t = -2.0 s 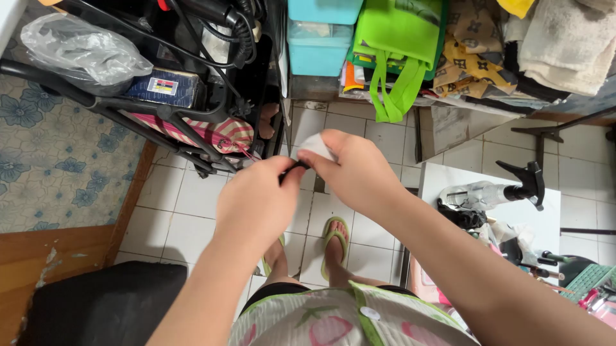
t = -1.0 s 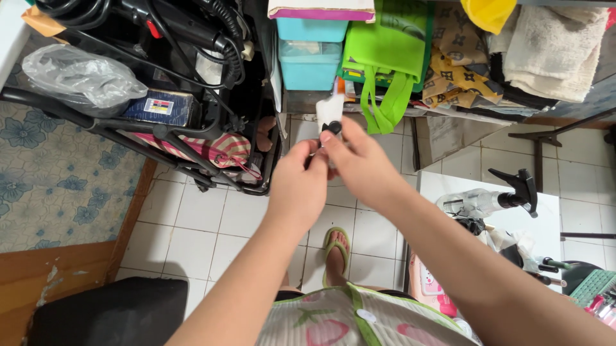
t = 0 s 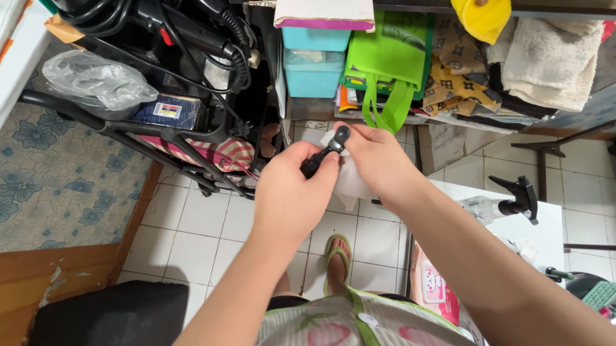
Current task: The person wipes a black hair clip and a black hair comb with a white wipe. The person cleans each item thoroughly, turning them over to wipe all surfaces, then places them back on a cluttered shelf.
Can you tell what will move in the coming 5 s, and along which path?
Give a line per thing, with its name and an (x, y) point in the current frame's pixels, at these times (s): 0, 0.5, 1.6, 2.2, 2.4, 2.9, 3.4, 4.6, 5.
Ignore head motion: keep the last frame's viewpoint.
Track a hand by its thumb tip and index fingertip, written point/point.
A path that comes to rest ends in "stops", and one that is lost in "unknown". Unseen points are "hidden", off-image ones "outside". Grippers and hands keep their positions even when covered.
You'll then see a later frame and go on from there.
black sectioning hair clip: (318, 160) (312, 147) (292, 141) (301, 157) (303, 154) (313, 147) (302, 130) (262, 89) (282, 136)
white wipe: (345, 168) (327, 126) (316, 123) (350, 98) (317, 113) (322, 118) (354, 94) (345, 93) (296, 96)
left hand: (333, 157)/(325, 167) (307, 150)/(306, 156) (297, 147)/(289, 163) (303, 139)/(315, 160) (301, 141)/(313, 167) (320, 154)/(306, 191) (291, 137)/(309, 161) (242, 76)/(250, 89) (287, 108)/(294, 110)
right hand: (341, 128)/(330, 136) (322, 137)/(322, 132) (306, 130)/(308, 134) (336, 99)/(341, 101) (323, 113)/(316, 115) (318, 127)/(309, 131) (352, 96)/(350, 100) (358, 62)/(331, 82) (314, 115)/(293, 77)

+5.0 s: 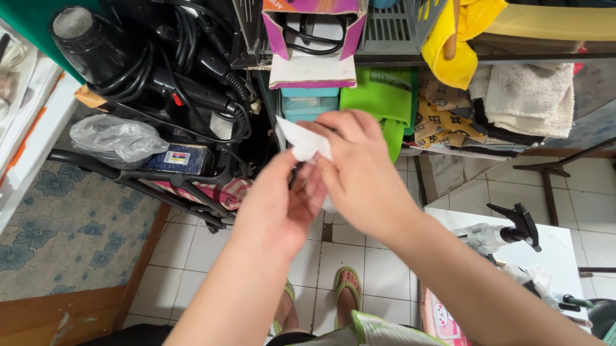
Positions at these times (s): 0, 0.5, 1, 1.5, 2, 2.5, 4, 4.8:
black sectioning hair clip: (294, 175) (320, 170) (322, 180) (320, 125) (306, 131) (319, 110) (308, 112) (311, 138)
white wipe: (306, 142) (353, 155) (360, 173) (393, 91) (333, 106) (404, 101) (390, 112) (350, 121)
left hand: (298, 150)/(303, 151) (345, 176)/(323, 170) (344, 187)/(304, 199) (304, 136)/(299, 183) (289, 122)/(296, 174) (307, 122)/(298, 166) (278, 129)/(282, 185) (302, 142)/(306, 182)
right hand: (322, 158)/(302, 126) (352, 120)/(369, 144) (362, 124)/(352, 143) (380, 110)/(372, 111) (335, 147)/(319, 101) (425, 89)/(413, 77) (427, 109)/(391, 88) (350, 110)/(335, 108)

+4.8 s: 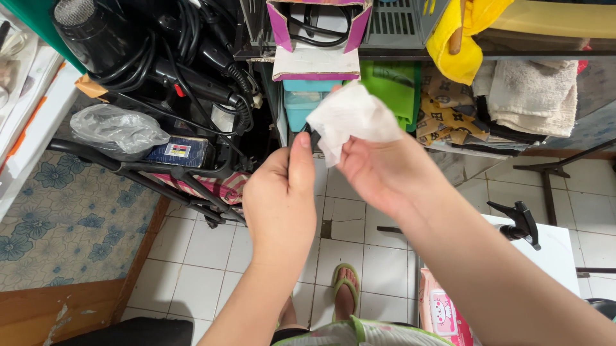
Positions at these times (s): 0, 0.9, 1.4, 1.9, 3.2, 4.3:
black sectioning hair clip: (311, 135) (317, 129) (291, 99) (304, 113) (261, 93) (233, 116)
white wipe: (350, 117) (354, 107) (363, 88) (336, 109) (300, 141) (292, 100)
left hand: (302, 138)/(306, 178) (300, 137)/(299, 177) (240, 116)/(266, 167) (270, 119)/(282, 178) (236, 117)/(255, 152) (227, 108)/(251, 103)
right hand: (351, 107)/(336, 104) (367, 91)/(353, 84) (371, 85)/(359, 69) (356, 90)/(352, 78) (325, 139)/(322, 140) (308, 94)/(308, 86)

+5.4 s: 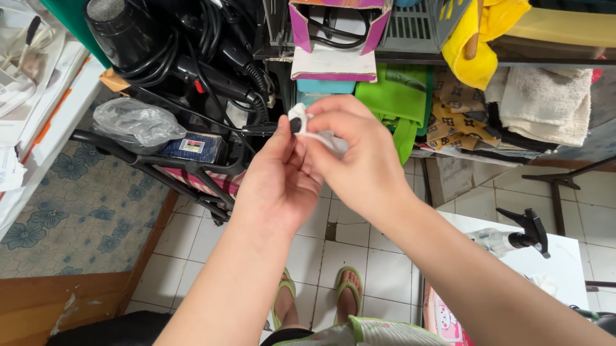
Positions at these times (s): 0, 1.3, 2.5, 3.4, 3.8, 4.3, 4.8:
black sectioning hair clip: (269, 128) (273, 90) (250, 90) (247, 78) (243, 78) (251, 83) (270, 86)
white wipe: (313, 130) (349, 84) (318, 121) (309, 121) (304, 123) (340, 129) (335, 110)
left hand: (280, 120)/(298, 123) (265, 89)/(289, 89) (270, 89)/(291, 74) (260, 82)/(277, 82) (251, 79)/(269, 80) (255, 81)/(275, 76) (285, 89)/(306, 87)
right hand: (311, 141)/(312, 130) (350, 81)/(359, 72) (308, 127)/(305, 98) (293, 130)/(289, 99) (288, 127)/(288, 107) (329, 108)/(319, 116) (321, 112)/(317, 100)

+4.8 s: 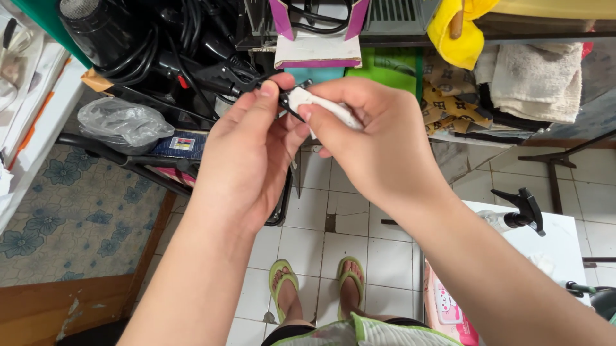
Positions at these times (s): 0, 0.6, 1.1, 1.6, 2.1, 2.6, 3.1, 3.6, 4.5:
black sectioning hair clip: (252, 85) (255, 93) (250, 103) (247, 95) (240, 64) (276, 21) outside outside outside
white wipe: (321, 108) (317, 115) (313, 122) (310, 135) (275, 153) (296, 119) (378, 2) outside outside
left hand: (268, 87)/(291, 84) (274, 94)/(295, 93) (272, 106)/(281, 110) (278, 122)/(289, 109) (245, 95)/(251, 77) (265, 52)/(287, 42) outside outside outside
right hand: (305, 110)/(302, 98) (308, 108)/(310, 114) (302, 124)/(305, 122) (308, 111)/(303, 106) (258, 96)/(258, 110) (289, 47)/(284, 67) outside outside outside

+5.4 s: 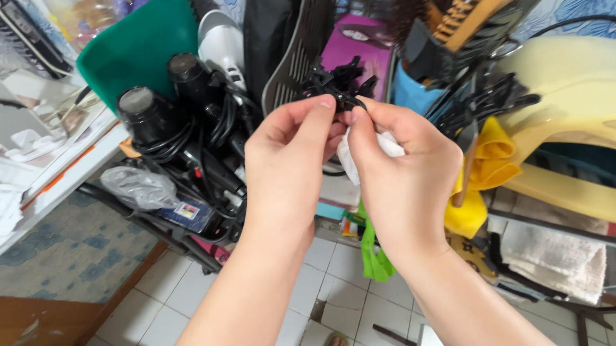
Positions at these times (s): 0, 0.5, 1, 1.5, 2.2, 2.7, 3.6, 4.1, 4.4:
black sectioning hair clip: (339, 99) (265, 103) (298, 167) (287, 173) (292, 135) (290, 168) (311, 202) (323, 206) (278, 170)
white wipe: (364, 151) (323, 187) (300, 206) (287, 217) (252, 151) (321, 141) (338, 188) (378, 212) (367, 218)
left hand: (326, 102)/(335, 102) (266, 133)/(283, 147) (266, 184)/(265, 205) (234, 191)/(232, 221) (244, 178)/(255, 207) (272, 182)/(274, 220) (283, 201)/(262, 225) (275, 212)/(268, 226) (229, 190)/(234, 236)
right hand: (355, 115)/(357, 102) (301, 166)/(306, 153) (313, 159)/(299, 167) (302, 165)/(292, 179) (277, 193)/(239, 165) (312, 182)/(279, 159) (348, 156)/(336, 184) (402, 184)/(389, 190) (385, 181)/(369, 188)

